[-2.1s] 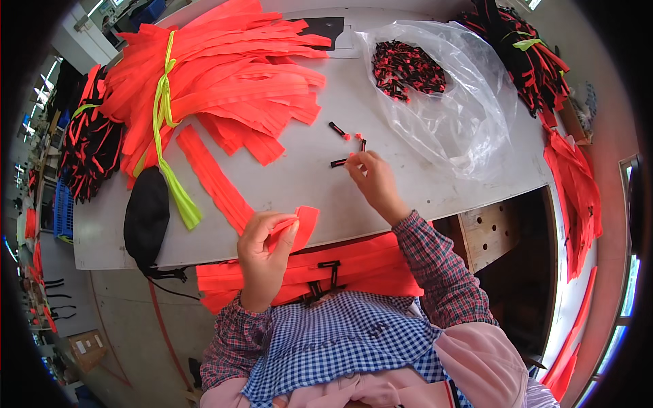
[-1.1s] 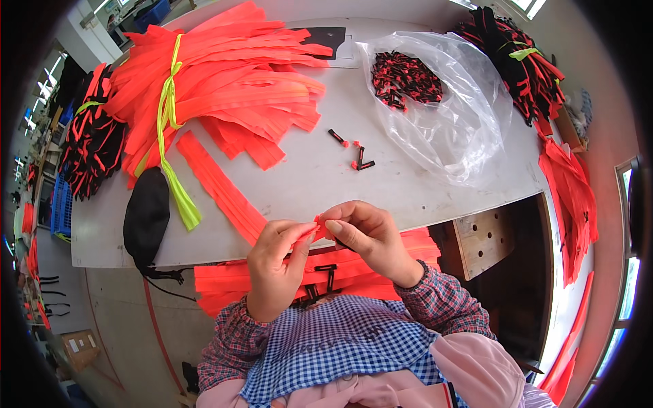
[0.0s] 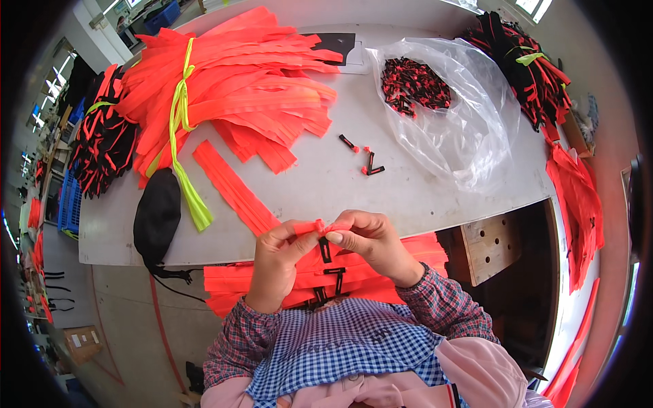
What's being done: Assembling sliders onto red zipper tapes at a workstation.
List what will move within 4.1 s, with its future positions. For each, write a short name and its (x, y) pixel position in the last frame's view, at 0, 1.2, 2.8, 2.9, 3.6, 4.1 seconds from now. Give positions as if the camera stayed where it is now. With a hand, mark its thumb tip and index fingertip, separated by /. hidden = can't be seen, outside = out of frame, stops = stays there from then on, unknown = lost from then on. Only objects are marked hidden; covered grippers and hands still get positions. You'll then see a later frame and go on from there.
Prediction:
red zipper tape: (260, 219) (272, 226) (271, 226) (272, 223) (356, 208) (370, 216)
red slider with black pull tab: (324, 246) (326, 251) (327, 267) (330, 264) (345, 241) (356, 229)
left hand: (314, 232)/(318, 224) (317, 256)/(320, 239) (324, 257)/(320, 247) (323, 258)/(319, 247) (296, 246)/(294, 235) (189, 227)/(193, 216)
right hand: (335, 239)/(326, 236) (332, 259)/(324, 244) (329, 260)/(329, 250) (329, 257)/(326, 248) (501, 147)/(488, 148) (492, 184)/(492, 185)

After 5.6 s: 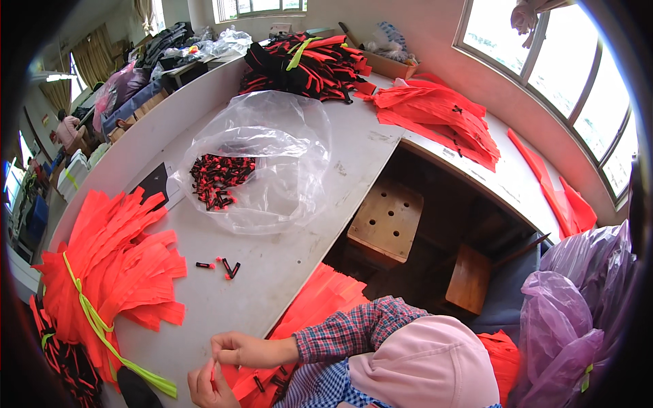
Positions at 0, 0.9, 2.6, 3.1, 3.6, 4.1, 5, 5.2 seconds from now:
red zipper tape: (260, 362) (241, 377) (230, 385) (231, 387) (234, 388) (239, 390) (241, 387) (231, 385)
red slider with black pull tab: (258, 382) (230, 380) (223, 388) stops
red slider with black pull tab: (234, 271) (227, 274) (227, 365) (230, 371) (231, 365) stops
left hand: (219, 363)/(213, 360) (197, 376)/(189, 370) (215, 361)/(210, 354) (213, 366)/(209, 351) (219, 368)/(205, 351) (226, 376)/(220, 367) (230, 373)/(223, 365) (222, 370)/(216, 365)
right hand: (214, 359)/(223, 363) (231, 273)/(232, 270) (225, 357)/(217, 353) (223, 358)/(220, 359) (220, 359)/(217, 359) (233, 375)/(221, 367) (235, 374)/(229, 368) (221, 363)/(221, 363)

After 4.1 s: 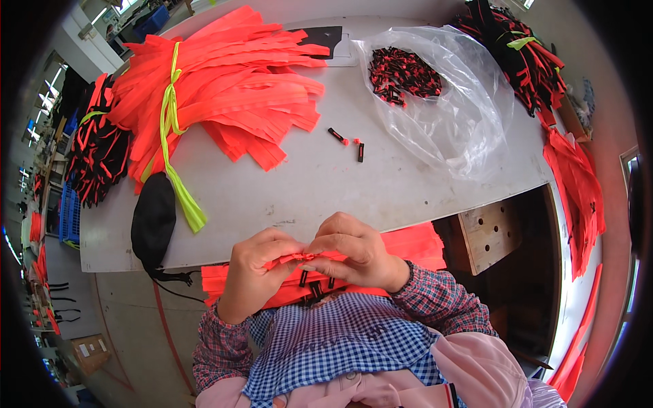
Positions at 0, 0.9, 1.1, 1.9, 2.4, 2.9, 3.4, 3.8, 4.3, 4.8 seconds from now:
red zipper tape: (294, 280) (295, 277) (294, 271) (311, 197) (267, 141) (328, 178) (360, 228) (330, 277) stops
red slider with black pull tab: (303, 277) (303, 277) (303, 277) (275, 284) (219, 268) (242, 275) (251, 277) (279, 295) stops
red slider with black pull tab: (308, 257) (307, 255) (312, 254) (313, 227) (264, 198) (271, 245) (277, 283) (289, 298) stops
left hand: (297, 259)/(303, 247) (304, 258)/(305, 246) (310, 254)/(306, 243) (312, 216)/(306, 207) (266, 181)/(268, 165) (298, 221)/(303, 222) (281, 265)/(262, 262) (285, 262)/(283, 247) (281, 104)/(282, 93) (298, 131)/(295, 125)
right hand: (311, 265)/(310, 249) (311, 264)/(312, 253) (315, 246)/(314, 245) unknown

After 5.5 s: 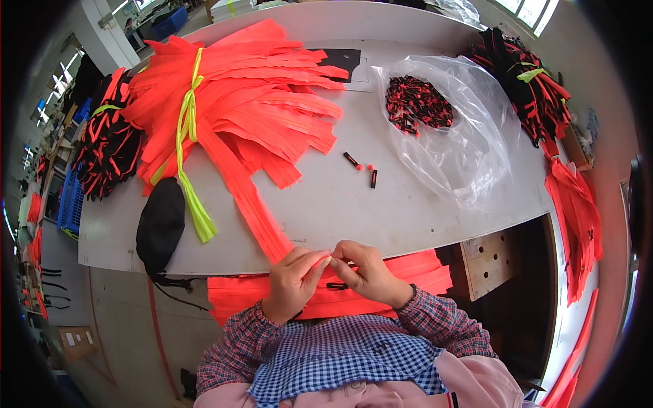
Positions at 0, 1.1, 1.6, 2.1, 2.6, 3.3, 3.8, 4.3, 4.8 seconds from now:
red zipper tape: (245, 199) (264, 199) (268, 207) (269, 217) (268, 217) (268, 219) (274, 220) (277, 230) (281, 232)
red slider with black pull tab: (373, 177) (373, 177) (375, 204) (343, 262) (340, 258) (324, 266) (333, 256) (334, 272) (332, 278)
left hand: (326, 260)/(325, 251) (319, 250)/(320, 242) (315, 244)/(311, 236) (324, 249)/(325, 238) (324, 253)/(325, 244) (316, 253)/(323, 231) (324, 266)/(331, 243) (323, 273)/(326, 263) (323, 279)/(328, 269)
right hand: (331, 262)/(336, 262) (354, 191)/(357, 185) (370, 187)/(363, 192) (341, 236)/(331, 238) (340, 240)/(331, 239) (336, 253)/(334, 255) (335, 260)/(329, 254) (332, 283)/(331, 266) (330, 289)/(332, 274)

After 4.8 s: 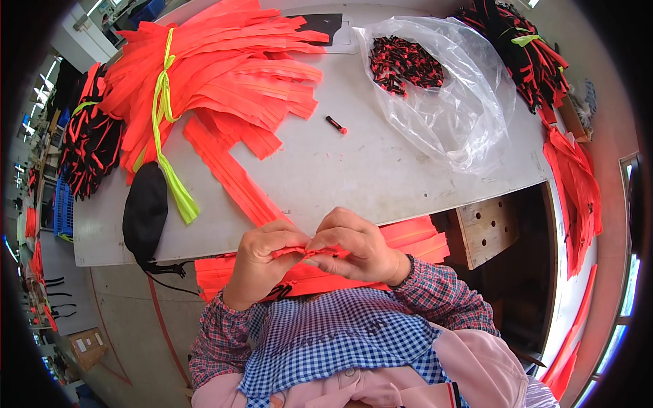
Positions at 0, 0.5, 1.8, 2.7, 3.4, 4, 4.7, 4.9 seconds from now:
red zipper tape: (255, 204) (258, 214) (267, 240) (292, 257) (310, 204) (313, 274) (312, 283) (309, 283)
red slider with black pull tab: (313, 252) (322, 276) (325, 252) (335, 282) (388, 195) (410, 247) (403, 250) (403, 250)
left hand: (305, 253)/(309, 242) (310, 262)/(315, 251) (314, 243)/(321, 240) (338, 269)/(337, 250) (188, 211)/(187, 207) (253, 204)/(247, 180) (275, 227)/(274, 212) (276, 226)/(277, 213)
right hand: (312, 264)/(313, 247) (312, 270)/(319, 259) (325, 242)/(322, 243) (384, 171)/(375, 176) (469, 195)/(474, 197) (272, 238)/(266, 225) (282, 230)/(290, 231) (281, 221)/(286, 231)

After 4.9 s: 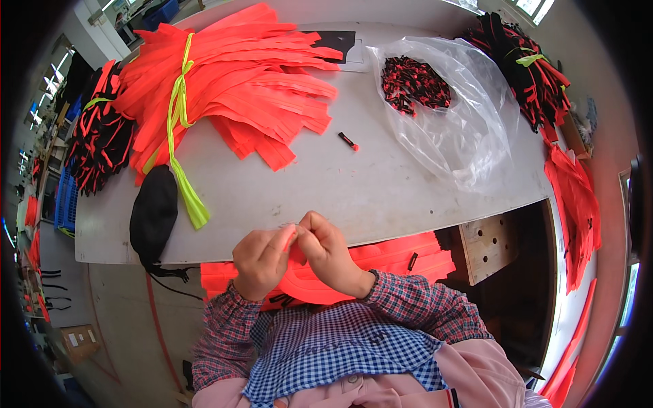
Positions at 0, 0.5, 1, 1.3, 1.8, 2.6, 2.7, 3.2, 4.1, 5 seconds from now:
red zipper tape: (321, 291) (292, 271) (278, 271) (305, 273) (306, 278) (295, 274) (297, 274) (292, 277) (295, 282) (298, 283)
red slider with black pull tab: (412, 261) (399, 259) (327, 263) (330, 267) (330, 267) (330, 267) (330, 267) (330, 267) hidden hidden
red slider with black pull tab: (348, 141) (348, 141) (367, 135) (342, 223) (338, 236) (301, 250) (303, 253) (300, 261) (304, 262) (309, 265)
left hand: (292, 235)/(294, 222) (184, 223)/(183, 208) (265, 224)/(262, 213) (302, 227)/(303, 215) (304, 233)/(306, 220) (288, 239)/(288, 211) (287, 240)/(288, 213) (288, 247)/(295, 224) (292, 262)/(292, 249) (298, 265)/(297, 257)
right hand: (296, 231)/(300, 240) (350, 149)/(358, 147) (361, 150)/(353, 145) (321, 226)/(319, 208) (317, 236)/(314, 217) (310, 234)/(296, 234) (310, 236)/(297, 238) (309, 246)/(303, 249) (306, 270)/(300, 254) (307, 274)/(307, 263)

